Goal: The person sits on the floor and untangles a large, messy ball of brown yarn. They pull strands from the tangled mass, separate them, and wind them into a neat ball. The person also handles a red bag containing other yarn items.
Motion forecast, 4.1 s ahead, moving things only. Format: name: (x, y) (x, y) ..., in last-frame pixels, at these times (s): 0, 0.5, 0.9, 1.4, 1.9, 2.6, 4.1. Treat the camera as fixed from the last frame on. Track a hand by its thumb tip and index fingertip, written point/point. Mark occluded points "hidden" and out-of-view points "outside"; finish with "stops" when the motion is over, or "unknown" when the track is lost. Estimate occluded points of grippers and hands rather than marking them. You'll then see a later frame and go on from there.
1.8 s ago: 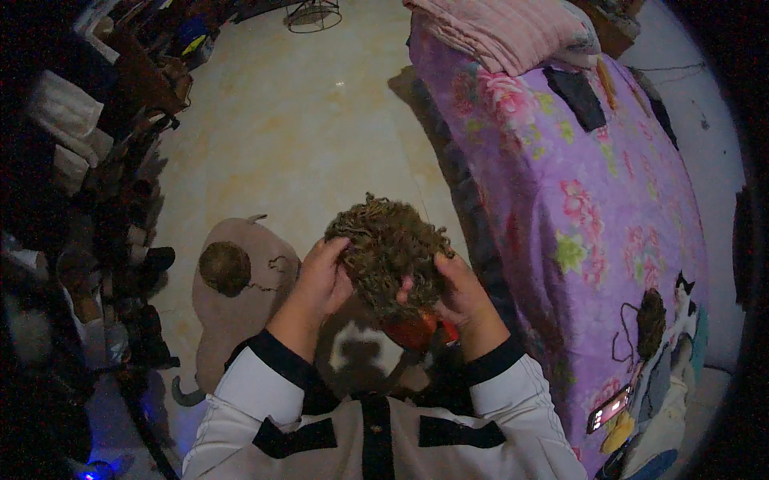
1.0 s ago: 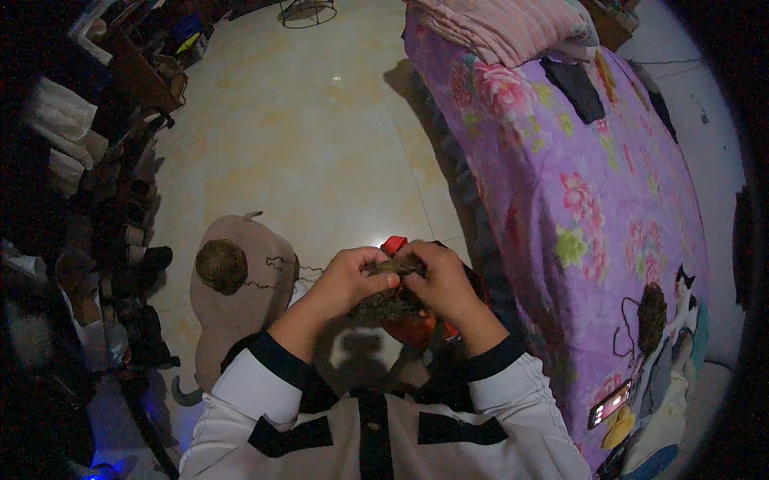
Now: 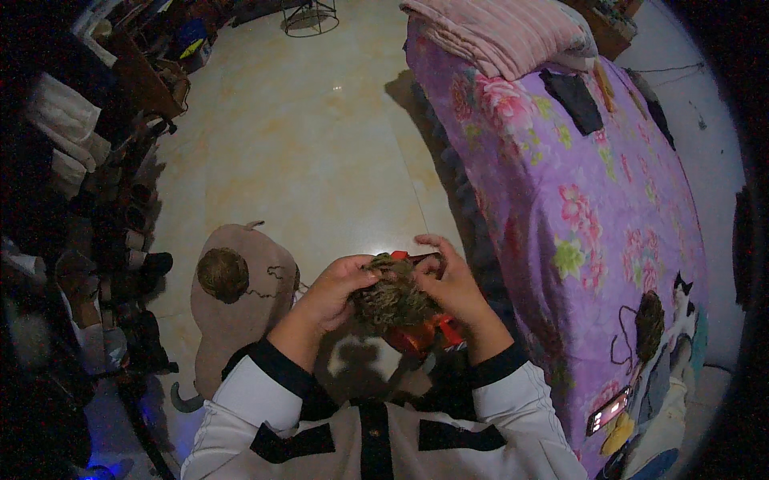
tangled bunch of brown yarn: (392, 294) (397, 299) (428, 276) (403, 267) (394, 249) (287, 232) (371, 313)
left hand: (379, 275)/(391, 267) (395, 299)/(400, 269) (393, 315)/(392, 303) (347, 258)/(355, 251) (355, 247)/(375, 251) (285, 247)/(272, 231) (338, 317)/(349, 305)
right hand: (410, 282)/(415, 241) (402, 305)/(395, 287) (452, 257)/(456, 235) (445, 258)/(438, 235) (428, 281)/(419, 235) (375, 276)/(380, 260) (463, 255)/(480, 247)

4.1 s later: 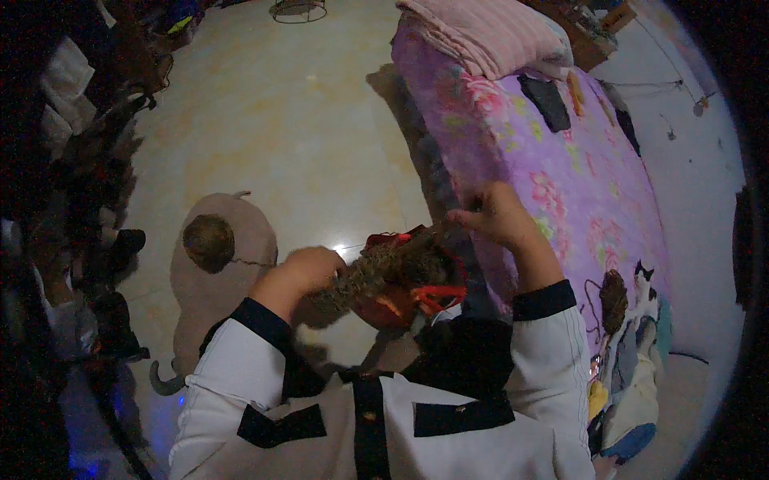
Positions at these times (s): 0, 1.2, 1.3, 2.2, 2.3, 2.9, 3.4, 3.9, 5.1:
tangled bunch of brown yarn: (367, 274) (209, 202) (213, 205) (274, 177) (270, 178) (293, 190) (380, 189) (401, 142) (364, 186)
left hand: (331, 281)/(340, 271) (217, 192)/(237, 166) (223, 189)/(241, 164) (247, 176)/(255, 162) (249, 203)/(255, 188) (271, 190)/(287, 185) (315, 171)/(310, 192) (372, 215)/(355, 180) (333, 195)/(343, 174)
right hand: (455, 218)/(469, 213) (360, 282)/(361, 255) (359, 282)/(362, 260) (490, 198)/(478, 200) (485, 199)/(479, 199) (319, 234)/(322, 228) (538, 106)/(521, 135) (636, 27)/(583, 24) (392, 187)/(386, 168)

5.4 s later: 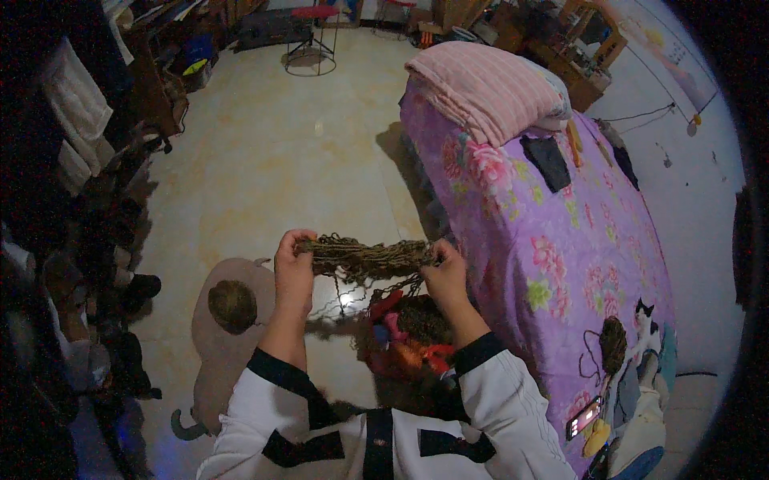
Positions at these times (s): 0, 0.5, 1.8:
tangled bunch of brown yarn: (367, 258) (396, 278) (410, 274)
left hand: (310, 248)/(313, 239) (364, 276)/(374, 289) (334, 267)/(331, 257)
right hand: (420, 264)/(424, 253) (436, 254)/(433, 242) (475, 252)/(440, 248)

